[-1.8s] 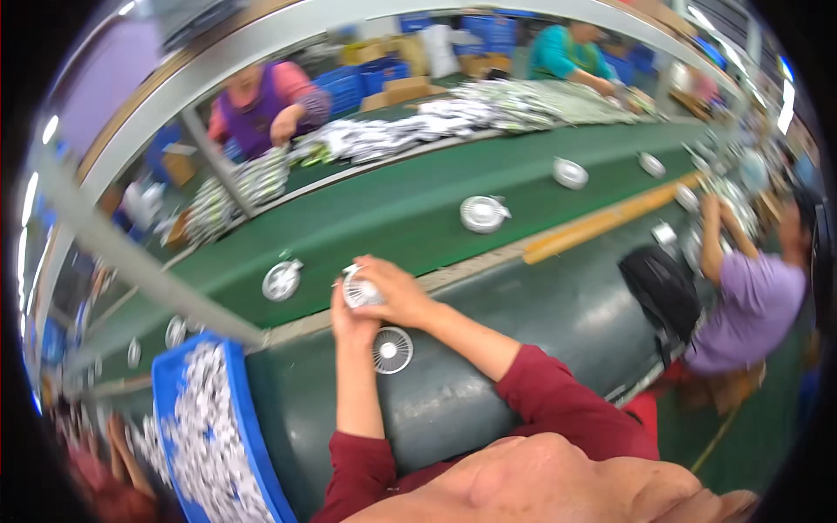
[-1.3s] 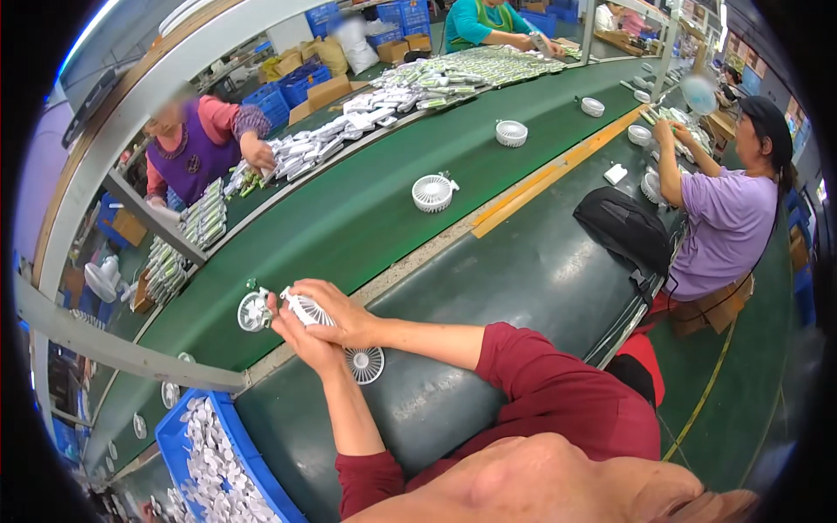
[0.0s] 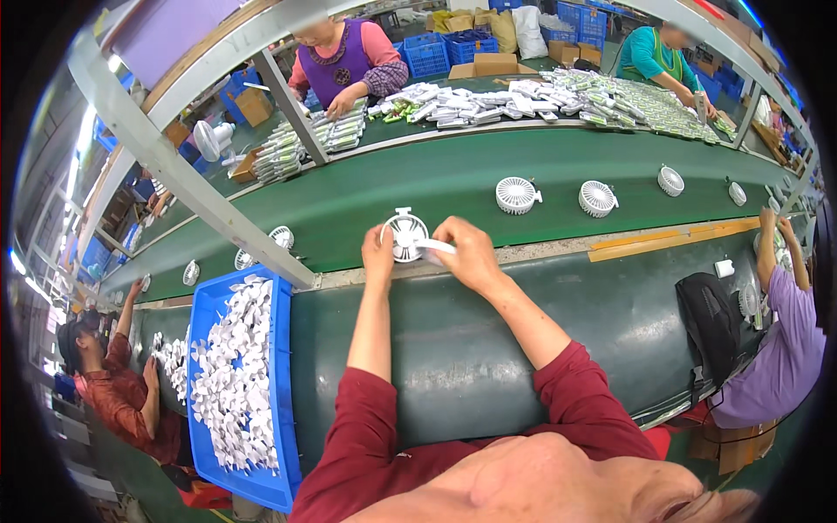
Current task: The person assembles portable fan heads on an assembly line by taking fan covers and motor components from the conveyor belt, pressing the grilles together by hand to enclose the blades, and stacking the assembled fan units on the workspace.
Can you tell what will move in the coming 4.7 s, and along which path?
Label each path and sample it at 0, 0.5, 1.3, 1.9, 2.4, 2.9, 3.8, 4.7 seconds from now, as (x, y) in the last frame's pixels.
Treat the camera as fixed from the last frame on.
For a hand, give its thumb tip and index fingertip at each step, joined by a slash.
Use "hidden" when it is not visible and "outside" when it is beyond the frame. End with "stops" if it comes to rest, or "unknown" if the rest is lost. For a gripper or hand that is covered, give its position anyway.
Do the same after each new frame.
white fan housing with blades: (404, 238) (419, 252) (463, 255) (468, 242) (545, 205) (521, 212) stops
round white fan grille: (435, 246) (429, 250) (498, 252) (495, 240) (550, 203) (523, 208) stops
left hand: (386, 227)/(387, 226) (393, 235)/(418, 228) (441, 252)/(424, 227) (393, 241)/(400, 225) (452, 260)/(450, 248) (457, 260)/(451, 246) (475, 262)/(465, 253) (328, 422)/(430, 442)
right hand: (435, 250)/(443, 242) (415, 278)/(420, 251) (434, 222)/(414, 245) (412, 263)/(422, 220) (490, 217)/(515, 192) (475, 229)/(473, 224) (489, 220)/(486, 217) (494, 220)/(491, 218)

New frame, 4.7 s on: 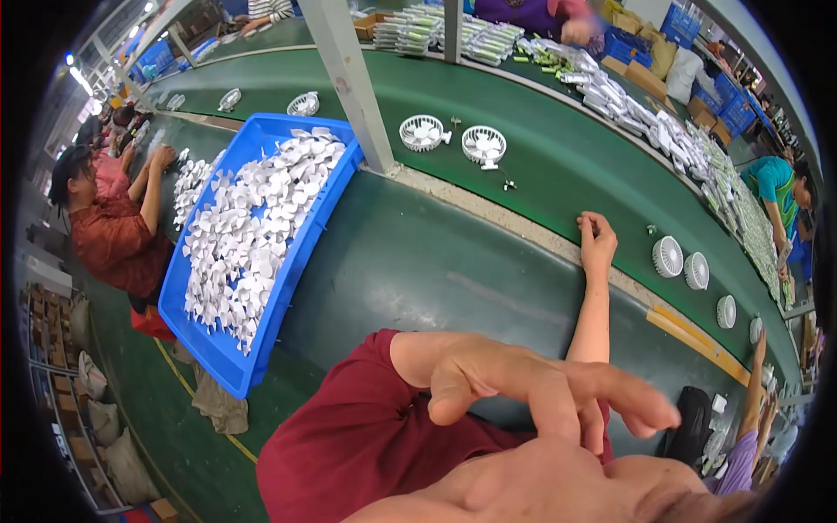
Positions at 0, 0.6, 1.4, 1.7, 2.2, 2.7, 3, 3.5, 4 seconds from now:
left hand: (389, 385)/(550, 480) (449, 351)/(615, 428) (435, 353)/(588, 464) (441, 340)/(584, 462) (546, 454)/(640, 469) (432, 342)/(583, 443) (430, 349)/(598, 431) (426, 354)/(549, 429) (576, 223)/(593, 236)

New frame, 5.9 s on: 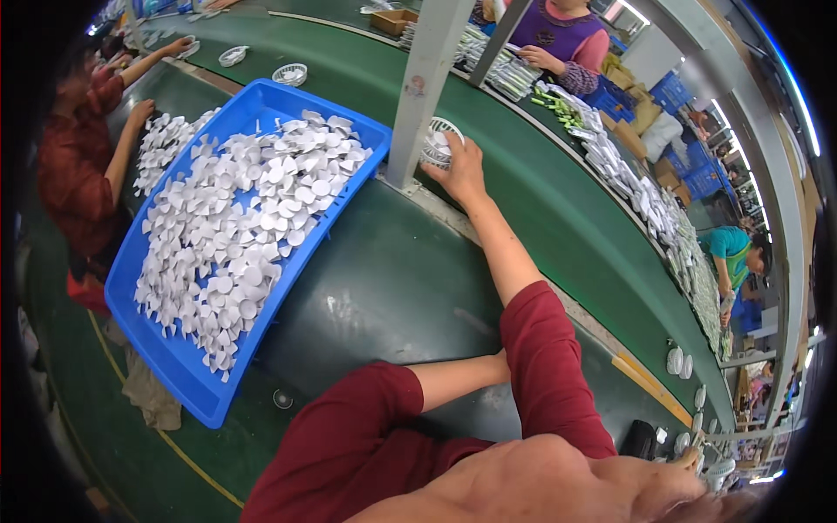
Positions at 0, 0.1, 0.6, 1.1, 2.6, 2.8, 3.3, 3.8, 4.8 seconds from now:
white fan housing with blades: (442, 139) (440, 135) (451, 136) (464, 179) (407, 234) stops
white fan housing with blades: (437, 148) (435, 146) (445, 146) (450, 192) (405, 244) stops
white fan housing with blades: (433, 158) (433, 158) (441, 156) (437, 204) (402, 257) stops
left hand: (542, 376)/(555, 360) (539, 374)/(550, 356) (538, 380)/(544, 358) (543, 371)/(549, 362) (542, 375)/(527, 364) stops
right hand: (426, 170)/(446, 132) (423, 173)/(443, 129) (436, 174)/(456, 133) (445, 222)/(467, 174) (550, 275)/(552, 271) stops

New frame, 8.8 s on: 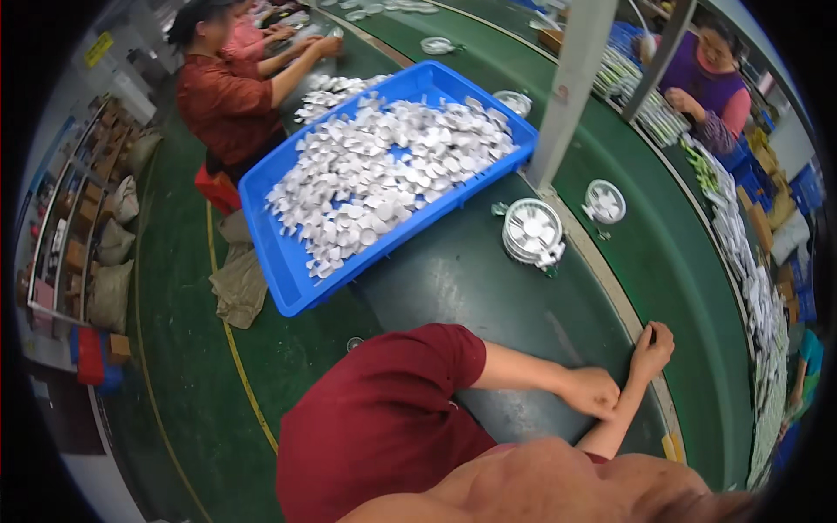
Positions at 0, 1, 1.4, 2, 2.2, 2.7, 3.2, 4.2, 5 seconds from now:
white fan housing with blades: (604, 201) (604, 201) (640, 240) (560, 187) (509, 199) (519, 190) stops
left hand: (608, 421)/(596, 408) (557, 272)/(552, 274) (626, 268)/(643, 223) (561, 206)/(578, 166) (520, 200)/(535, 165) (519, 359)/(540, 350) (529, 373)/(542, 361) (526, 377)/(539, 366) (524, 378)/(537, 370)
right hand: (651, 329)/(653, 325) (646, 323)/(648, 320) (642, 324)/(645, 321) (642, 319)/(643, 318) (644, 315)/(643, 313) (698, 398)/(706, 381) unknown

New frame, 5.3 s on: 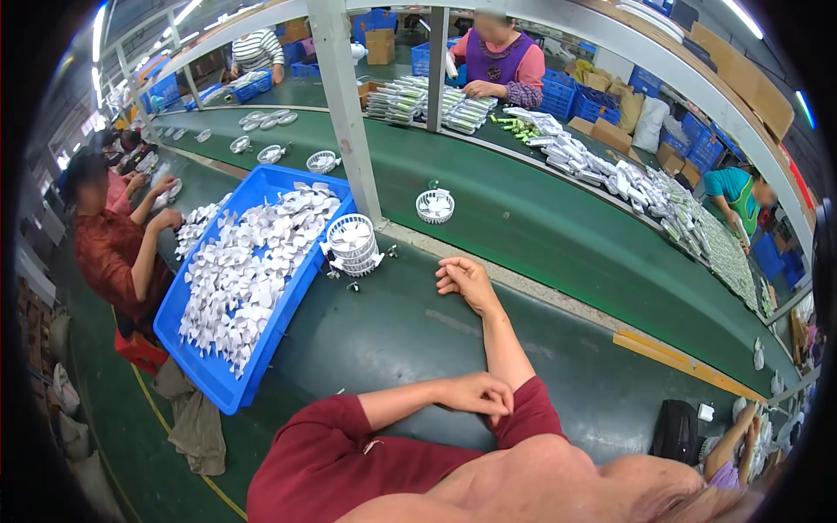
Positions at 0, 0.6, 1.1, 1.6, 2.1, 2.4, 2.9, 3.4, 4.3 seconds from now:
white fan housing with blades: (435, 205) (435, 205) (435, 205) (435, 205) (435, 205) (435, 205) (435, 205) (501, 232) (407, 164)
left hand: (503, 414)/(507, 413) (512, 439)/(526, 431) (500, 446)/(509, 439) (497, 443)/(505, 442) (493, 443)/(504, 440) (492, 444)/(503, 441) (491, 445)/(502, 441) (490, 444)/(504, 442) (514, 443)/(540, 422)
right hand: (448, 265)/(440, 264) (462, 271)/(453, 268) (454, 278)/(447, 275) (450, 279)/(443, 274) (449, 278)/(442, 274) (448, 278)/(441, 275) (448, 278)/(442, 274) (514, 242)/(525, 221) (408, 182)/(416, 157)

